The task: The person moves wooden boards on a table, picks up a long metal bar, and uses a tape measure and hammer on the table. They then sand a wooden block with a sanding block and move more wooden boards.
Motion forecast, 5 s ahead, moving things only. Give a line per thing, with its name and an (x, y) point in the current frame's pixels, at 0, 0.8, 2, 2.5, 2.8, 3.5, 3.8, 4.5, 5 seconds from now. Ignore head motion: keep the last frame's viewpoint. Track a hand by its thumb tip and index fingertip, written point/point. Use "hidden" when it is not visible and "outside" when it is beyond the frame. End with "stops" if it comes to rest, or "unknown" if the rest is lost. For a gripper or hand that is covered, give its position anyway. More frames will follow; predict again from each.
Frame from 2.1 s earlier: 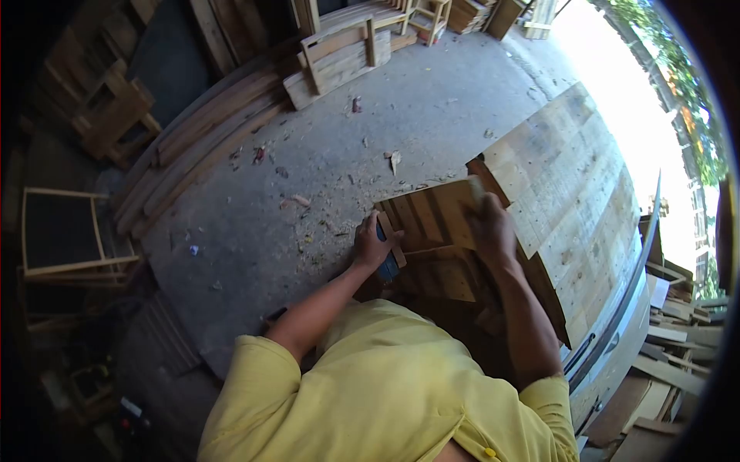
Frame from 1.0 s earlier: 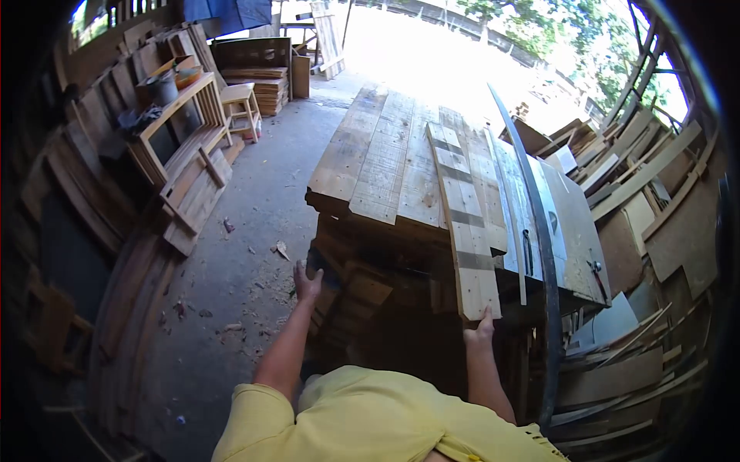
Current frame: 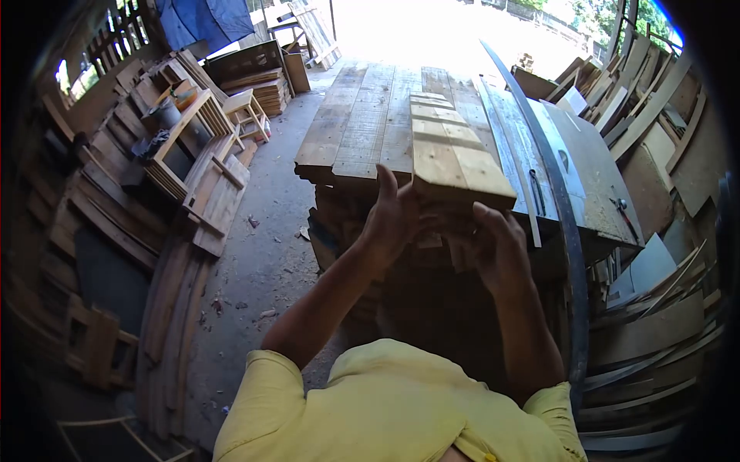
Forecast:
pale wooden plank: (445, 139) (451, 133) (551, 243) (597, 255) (600, 269) (592, 256) (591, 253) (590, 244) (589, 237)
left hand: (381, 167)/(445, 177) (373, 147)/(411, 156) (519, 211)/(519, 212) (601, 246)/(598, 251) (604, 247)/(598, 253) (587, 226)/(585, 217) (590, 235)/(585, 223) (590, 227)/(584, 214) (581, 205)/(578, 202)
right hand: (482, 207)/(466, 191) (451, 190)/(433, 182) (597, 365)/(605, 342) (606, 349)/(607, 355) (610, 349)/(605, 363) (604, 325)/(599, 339) (604, 318)/(599, 333) (605, 307)/(602, 320) (602, 300)/(599, 314)

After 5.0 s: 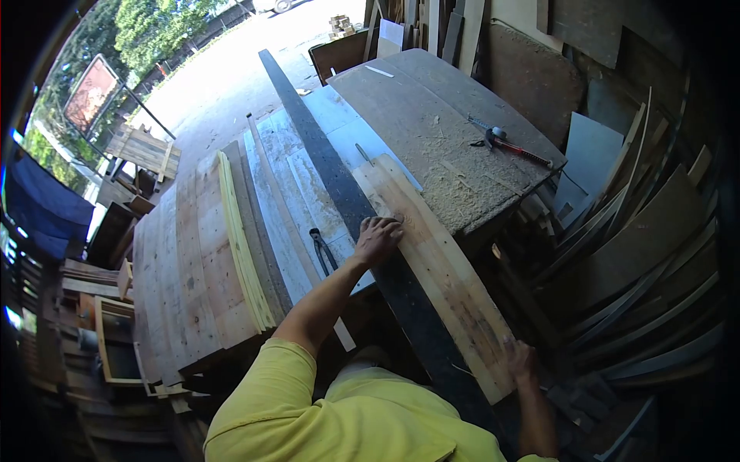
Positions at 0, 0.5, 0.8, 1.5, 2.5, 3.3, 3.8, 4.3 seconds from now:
pale wooden plank: (439, 268) (430, 254) (423, 245) (413, 231) (395, 206) (388, 193) (384, 188) (380, 180)
left hand: (399, 233)/(397, 226) (376, 212)/(371, 202) (378, 212)/(372, 202) (379, 213)/(372, 202) (383, 216)/(375, 202) (382, 215)/(381, 199) (377, 214)/(379, 198) (374, 207)/(375, 192)
right hand: (506, 340)/(515, 347) (498, 328)/(508, 336) (491, 315)/(503, 324) (479, 294)/(492, 304) (455, 257)/(471, 272) (472, 264)/(486, 263) (471, 277)/(476, 270) (465, 266)/(466, 262)

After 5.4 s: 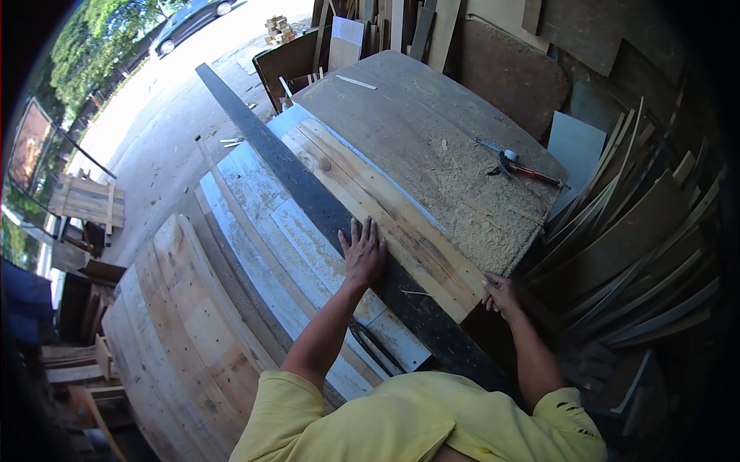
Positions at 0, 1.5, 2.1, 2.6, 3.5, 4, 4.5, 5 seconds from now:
pale wooden plank: (379, 211) (380, 199) (367, 190) (355, 183) (335, 167) (328, 161) (334, 149) (329, 131)
narrow striped wooden board: hidden hidden hidden hidden hidden hidden (309, 157) (290, 135)
right hand: (483, 282)/(481, 274) (471, 275)/(464, 255) (463, 262)/(454, 245) (449, 247)/(438, 231) (424, 222)/(413, 208) (416, 216)/(405, 202) (409, 200)/(400, 186) (395, 187)/(406, 167)

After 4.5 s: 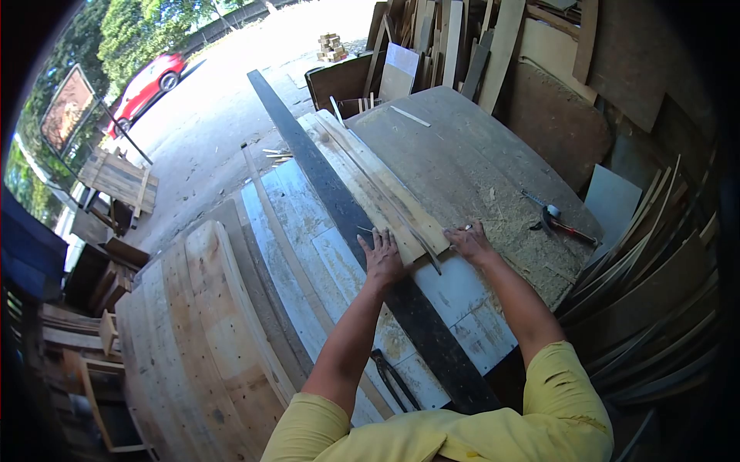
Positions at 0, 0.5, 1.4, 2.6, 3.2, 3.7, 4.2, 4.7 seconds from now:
pale wooden plank: (385, 185) (382, 166) (496, 277) (526, 352) (513, 395) (505, 383) (509, 379) (552, 376)
narrow striped wooden board: (358, 188) (341, 161) (326, 148) (357, 277) (369, 274) stops
long thin wooden strip: (294, 275) (294, 275) (294, 275) (294, 275) (294, 275) (288, 274) (334, 263) (428, 317)
left hand: (412, 264)/(388, 232) (383, 218)/(369, 190) (338, 184)/(336, 170) (393, 345)/(394, 345) (372, 365)/(344, 361) (352, 355)/(333, 354) (402, 347)/(401, 346) (487, 387)/(483, 391)
right hand: (453, 247)/(445, 232) (441, 233)/(454, 214) (549, 390)/(567, 366) (561, 417)/(560, 420) (550, 444)/(553, 445) (545, 437)/(548, 438) (551, 436)/(556, 439) (575, 442)/(576, 446)

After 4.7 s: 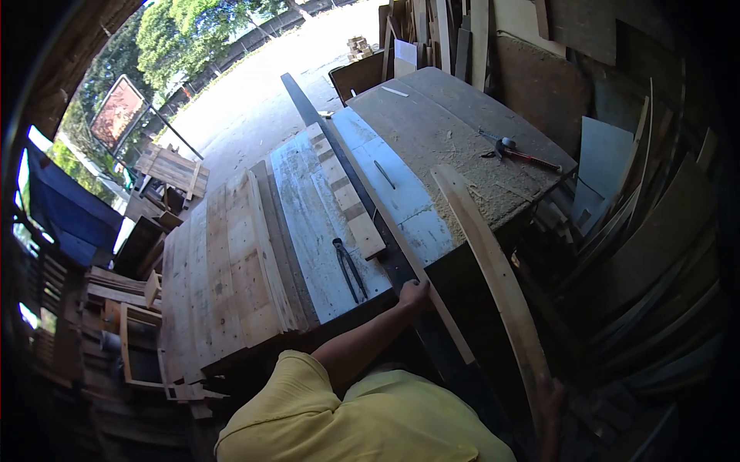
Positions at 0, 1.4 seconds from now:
pale wooden plank: (503, 283) (448, 284)
right hand: (541, 377)/(547, 389) (497, 365)/(508, 375)

